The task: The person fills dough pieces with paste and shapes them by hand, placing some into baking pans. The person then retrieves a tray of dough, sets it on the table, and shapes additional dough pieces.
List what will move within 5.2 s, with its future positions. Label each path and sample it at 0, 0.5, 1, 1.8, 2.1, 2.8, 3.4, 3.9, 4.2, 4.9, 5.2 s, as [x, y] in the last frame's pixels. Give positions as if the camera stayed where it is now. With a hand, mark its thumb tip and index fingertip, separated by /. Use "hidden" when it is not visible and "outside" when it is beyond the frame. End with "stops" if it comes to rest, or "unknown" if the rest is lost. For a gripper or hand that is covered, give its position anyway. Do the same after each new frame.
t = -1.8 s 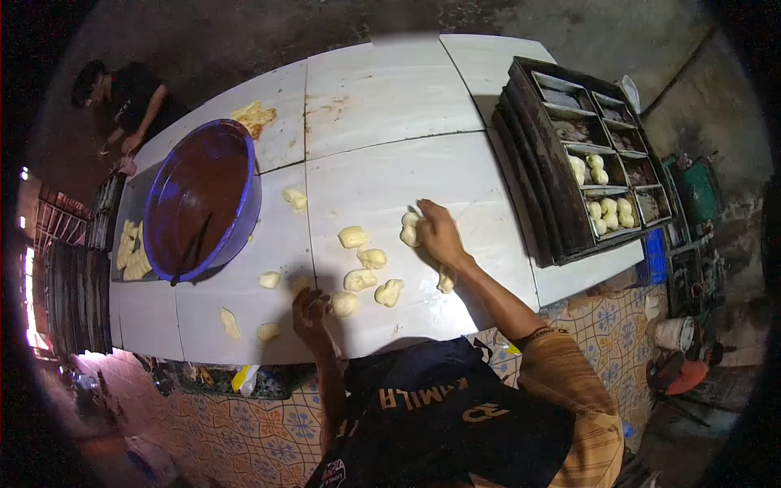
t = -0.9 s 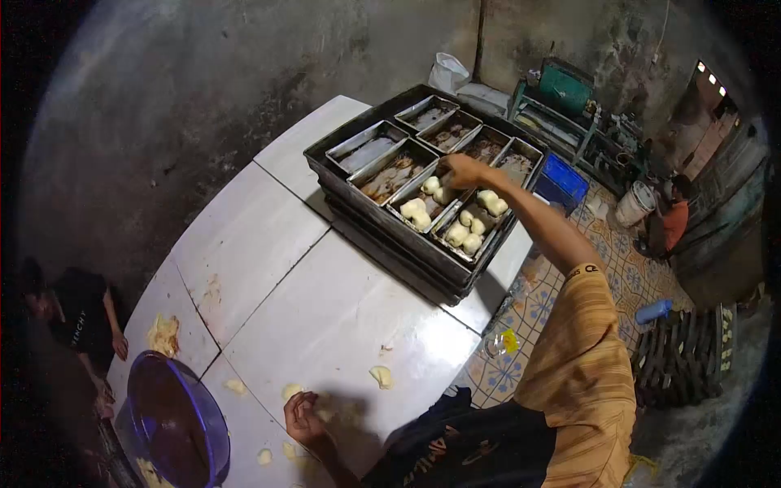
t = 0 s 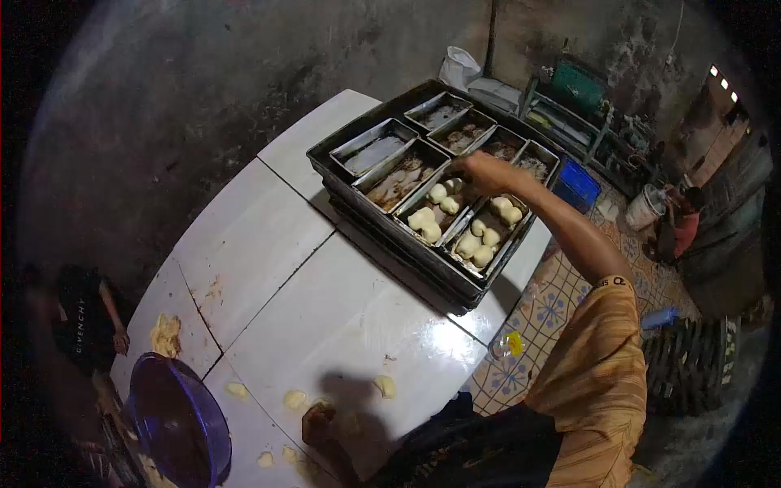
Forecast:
pair of shaped dough buns: [461, 172] [453, 180] [439, 196] [457, 185] stops
pale dough piece: [386, 386] [386, 386] [386, 386] [383, 389] [340, 424] [186, 423] [264, 424] [314, 436] [335, 435] [326, 366] [326, 366]
pale dough piece: [351, 423] [351, 423] [351, 423] [351, 423] [351, 423] [351, 423] hidden hidden hidden [347, 427] [325, 444]
left hand: [316, 408]/[317, 401] [317, 422]/[318, 416] [312, 423]/[316, 417] [332, 446]/[331, 441] [332, 442]/[323, 432] [170, 431]/[166, 422] [199, 449]/[230, 428] [295, 456]/[295, 448] [313, 454]/[274, 451] [303, 473]/[300, 468] [303, 464]/[299, 453]
right hand: [464, 188]/[444, 172] [466, 182]/[453, 178] [437, 196]/[434, 185] [377, 404]/[370, 395] [332, 438]/[319, 425] [251, 454]/[238, 415] [258, 432]/[259, 435] [294, 457]/[283, 450] [310, 447]/[299, 429] [345, 436]/[329, 427] [311, 465]/[296, 458]

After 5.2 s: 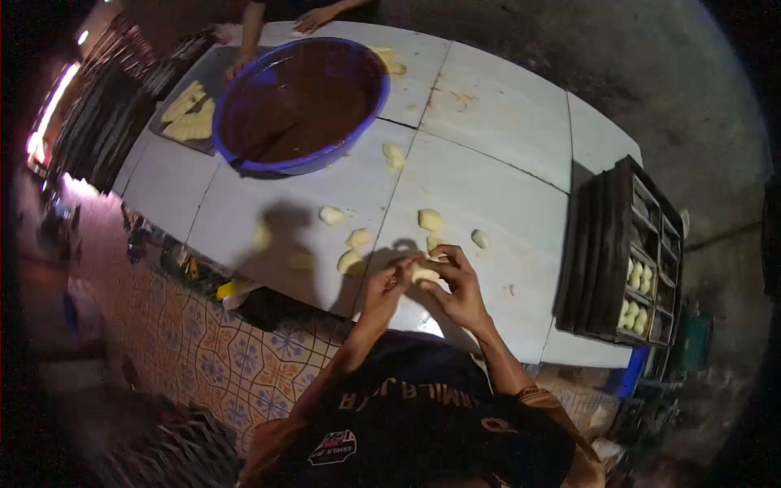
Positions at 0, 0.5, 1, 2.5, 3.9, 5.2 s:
pale dough piece: [480, 239] [480, 239] [480, 239] [480, 239] [635, 225] [634, 225]
pale dough piece: [425, 276] [426, 238] [334, 139] [458, 274] [640, 220] [634, 216]
pale dough piece: [436, 244] [436, 244] [436, 244] [436, 244] [436, 244] [447, 259]
left hand: [410, 268]/[414, 256] [361, 222]/[409, 222] [342, 92]/[336, 114] [450, 285]/[449, 257] [395, 248]/[397, 247] [419, 241]/[439, 247]
right hand: [424, 277]/[423, 259] [402, 255]/[409, 203] [427, 233]/[435, 195] [467, 270]/[461, 250] [641, 224]/[654, 202] [432, 263]/[434, 223]

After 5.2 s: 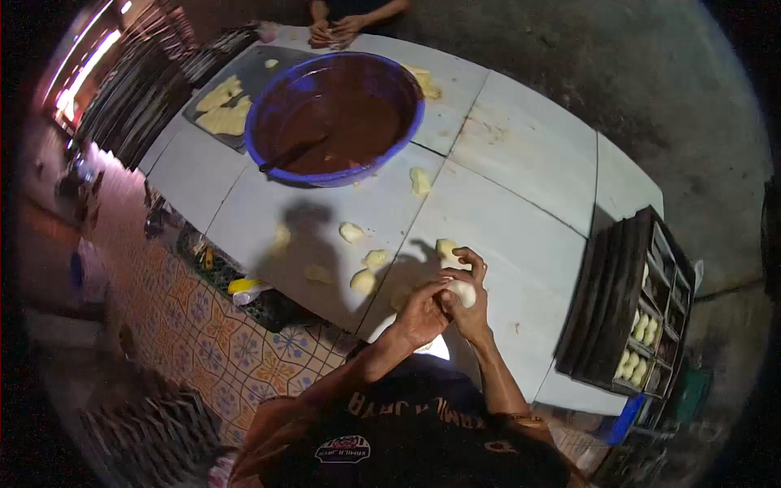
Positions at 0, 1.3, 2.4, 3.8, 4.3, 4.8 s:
pale dough piece: [459, 292] [434, 272] [476, 280] hidden [474, 285] [474, 285]
pale dough piece: [448, 249] [448, 249] [448, 249] [393, 150] [382, 175] [420, 262]
left hand: [433, 274]/[452, 281] [418, 264]/[426, 261] [448, 307]/[444, 273] [345, 123]/[388, 135] [365, 136]/[390, 153] [426, 269]/[423, 247]
right hand: [442, 298]/[450, 258] [444, 283]/[440, 272] [473, 293]/[476, 271] [456, 270]/[473, 221] [443, 243]/[451, 227] [429, 281]/[437, 255]

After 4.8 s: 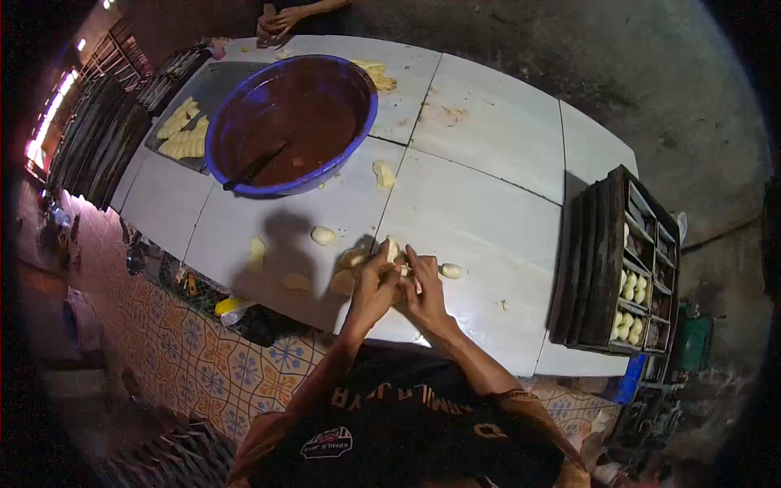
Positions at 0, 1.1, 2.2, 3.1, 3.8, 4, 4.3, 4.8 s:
pale dough piece: [450, 271] [451, 272] [637, 246] stops
pale dough piece: [394, 255] [451, 259] [636, 239] stops
pale dough piece: [407, 280] [407, 280] [421, 261] [403, 282] [317, 154] [329, 152] [340, 167] [364, 197]
left hand: [399, 262]/[393, 240] [395, 279]/[393, 265] [419, 262]/[421, 248] [403, 280]/[403, 271] [329, 104]/[331, 129] [335, 108]/[333, 142] [307, 111]/[312, 133] [332, 162]/[361, 178]
right hand: [404, 274]/[408, 246] [459, 263]/[460, 241] [643, 245]/[659, 220] [409, 267]/[406, 234] [436, 238]/[437, 206] [434, 233]/[432, 210] [414, 227]/[413, 210] [405, 237]/[398, 225]

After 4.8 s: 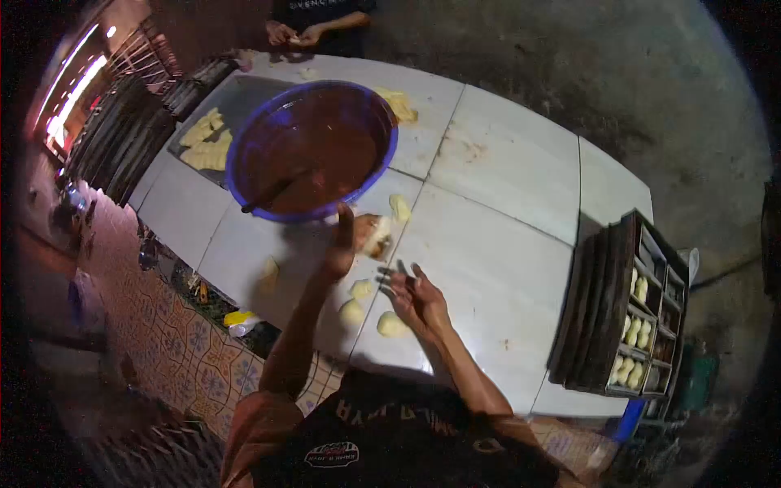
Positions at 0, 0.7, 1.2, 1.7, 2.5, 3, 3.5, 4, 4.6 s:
pale dough piece: [377, 238] [426, 329] [428, 346] [438, 315] [439, 319] hidden hidden hidden hidden
pale dough piece: [390, 325] [390, 325] [390, 325] [390, 325] [409, 320] [340, 157] [399, 238] [425, 305] [441, 326]
left hand: [348, 201]/[376, 216] [417, 330]/[424, 323] [427, 340]/[425, 329] [341, 322]/[342, 314] [388, 317]/[396, 313] [337, 139]/[341, 146] [374, 198]/[397, 214] [415, 302]/[417, 291] [433, 337]/[438, 325]
right hand: [415, 276]/[409, 263] [433, 321]/[436, 311] [433, 332]/[439, 305] [428, 319]/[436, 298] [394, 317]/[389, 298] [451, 295]/[456, 239] [428, 268]/[419, 256] [437, 302]/[436, 292] [448, 332]/[450, 319]

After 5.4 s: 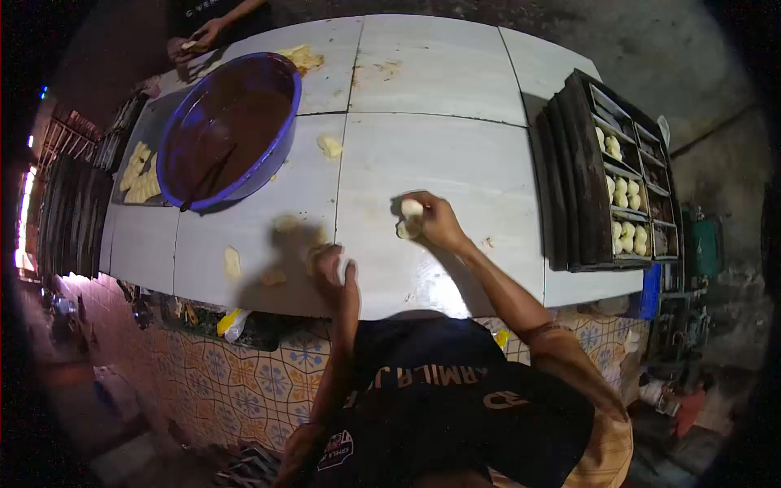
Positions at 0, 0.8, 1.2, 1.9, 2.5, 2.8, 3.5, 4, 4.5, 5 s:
pale dough piece: [406, 229] [517, 235] [630, 148] [631, 163] stops
pale dough piece: [411, 209] [514, 213] [630, 143] [629, 152] stops
pale dough piece: [318, 257] [324, 267] [417, 247] [479, 226] [380, 238] [260, 129] [357, 204] [376, 249] [391, 252] [383, 276]
left hand: [354, 265]/[337, 249] [337, 261]/[332, 244] [437, 227]/[448, 216] [450, 222]/[443, 191] [312, 249]/[357, 226] [241, 115]/[240, 118] [328, 189]/[337, 182] [369, 244]/[371, 234] [383, 264]/[381, 253] [376, 268]/[363, 251]
right hand: [406, 218]/[399, 202] [533, 208]/[518, 195] [628, 144]/[637, 130] [492, 229]/[487, 204] [359, 264]/[348, 215] [380, 217]/[365, 178] [365, 197]/[357, 197] [383, 253]/[379, 242] [397, 244]/[394, 240] [379, 265]/[369, 237]

